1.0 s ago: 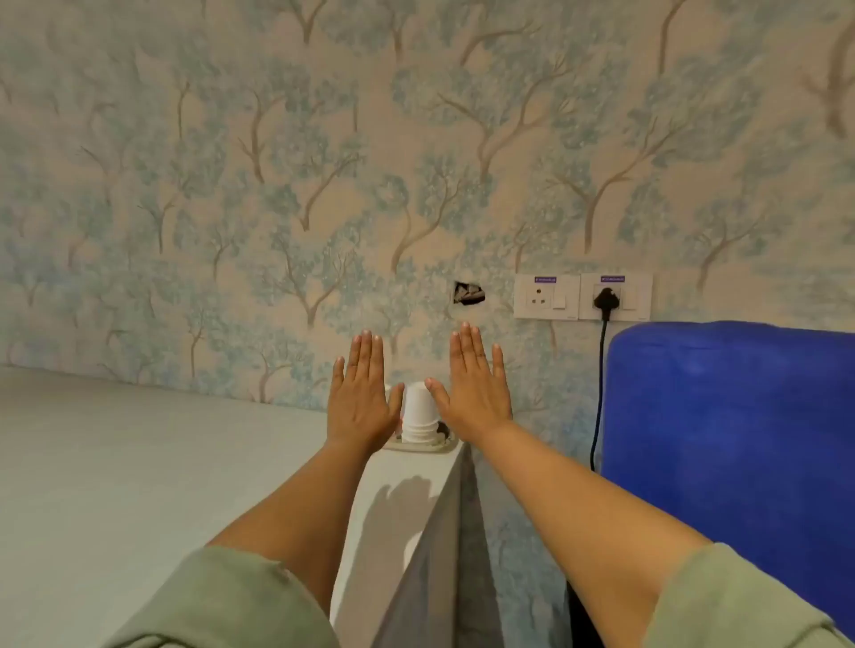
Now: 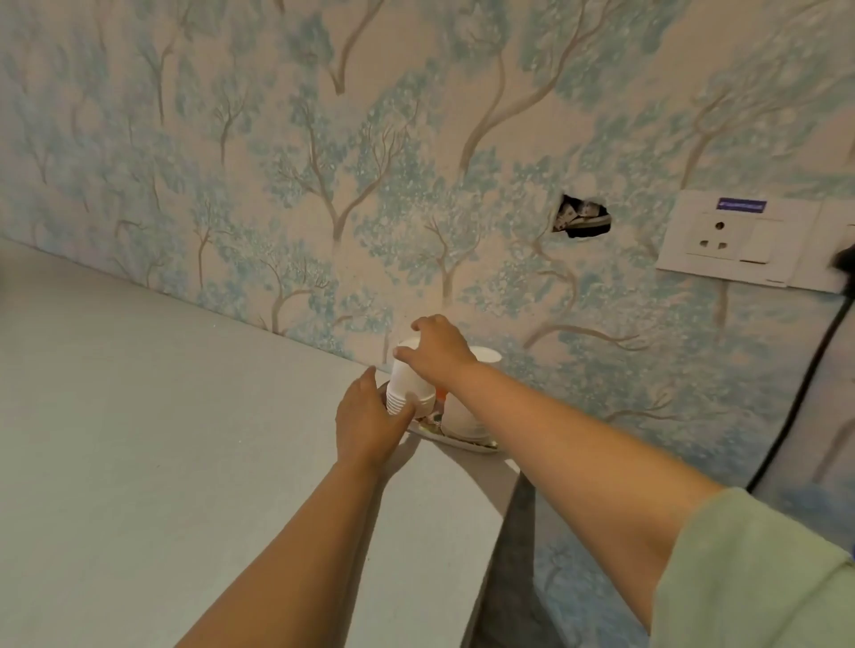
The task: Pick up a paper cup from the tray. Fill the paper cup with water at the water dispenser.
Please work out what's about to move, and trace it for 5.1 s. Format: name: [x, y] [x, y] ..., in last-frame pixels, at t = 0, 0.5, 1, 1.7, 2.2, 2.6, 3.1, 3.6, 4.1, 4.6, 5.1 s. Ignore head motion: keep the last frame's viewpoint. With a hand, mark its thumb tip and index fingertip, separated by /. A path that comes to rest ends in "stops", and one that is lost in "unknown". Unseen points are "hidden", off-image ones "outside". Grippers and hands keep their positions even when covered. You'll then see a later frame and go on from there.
white paper cup: [410, 370] [407, 370] [415, 329] [466, 318] [465, 443] outside hidden hidden hidden outside outside
left hand: [416, 401]/[370, 367] [429, 397]/[400, 386] [426, 405]/[396, 387] [418, 417]/[381, 381] [375, 509]/[327, 437] [346, 625]/[294, 519] outside unknown
right hand: [395, 348]/[414, 325] [388, 335]/[407, 344] [405, 284]/[423, 304] [486, 306]/[481, 326] [496, 438]/[449, 460] outside unknown

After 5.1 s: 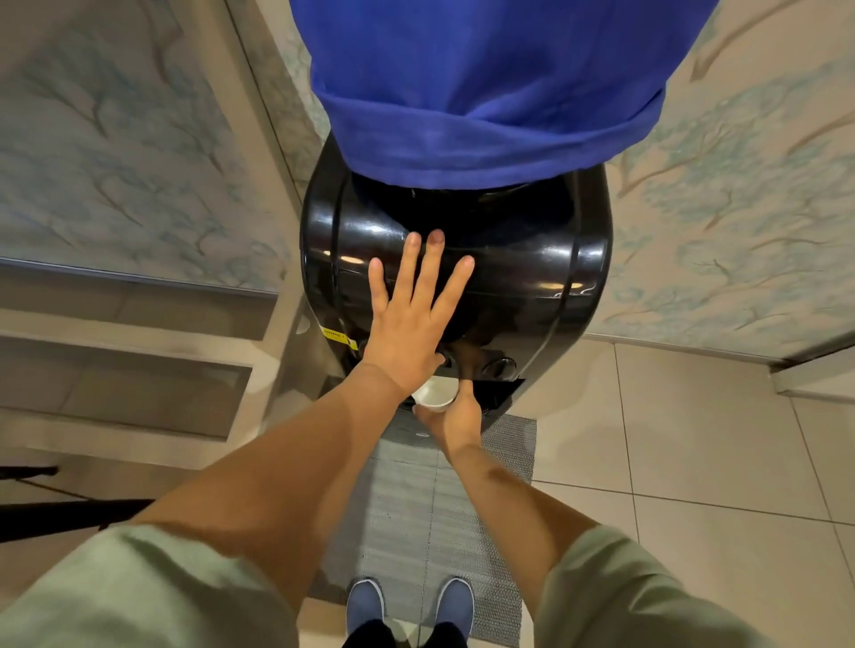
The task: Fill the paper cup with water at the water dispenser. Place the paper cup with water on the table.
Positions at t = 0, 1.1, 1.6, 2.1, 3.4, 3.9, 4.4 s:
white paper cup: [436, 395] [434, 400] [447, 427] [450, 428] hidden outside outside
left hand: [432, 353]/[458, 250] [432, 349]/[454, 248] [401, 348]/[463, 252] [369, 371]/[393, 304] outside outside outside
right hand: [414, 405]/[440, 382] [416, 412]/[442, 383] [427, 452]/[452, 407] [421, 467]/[465, 394] unknown

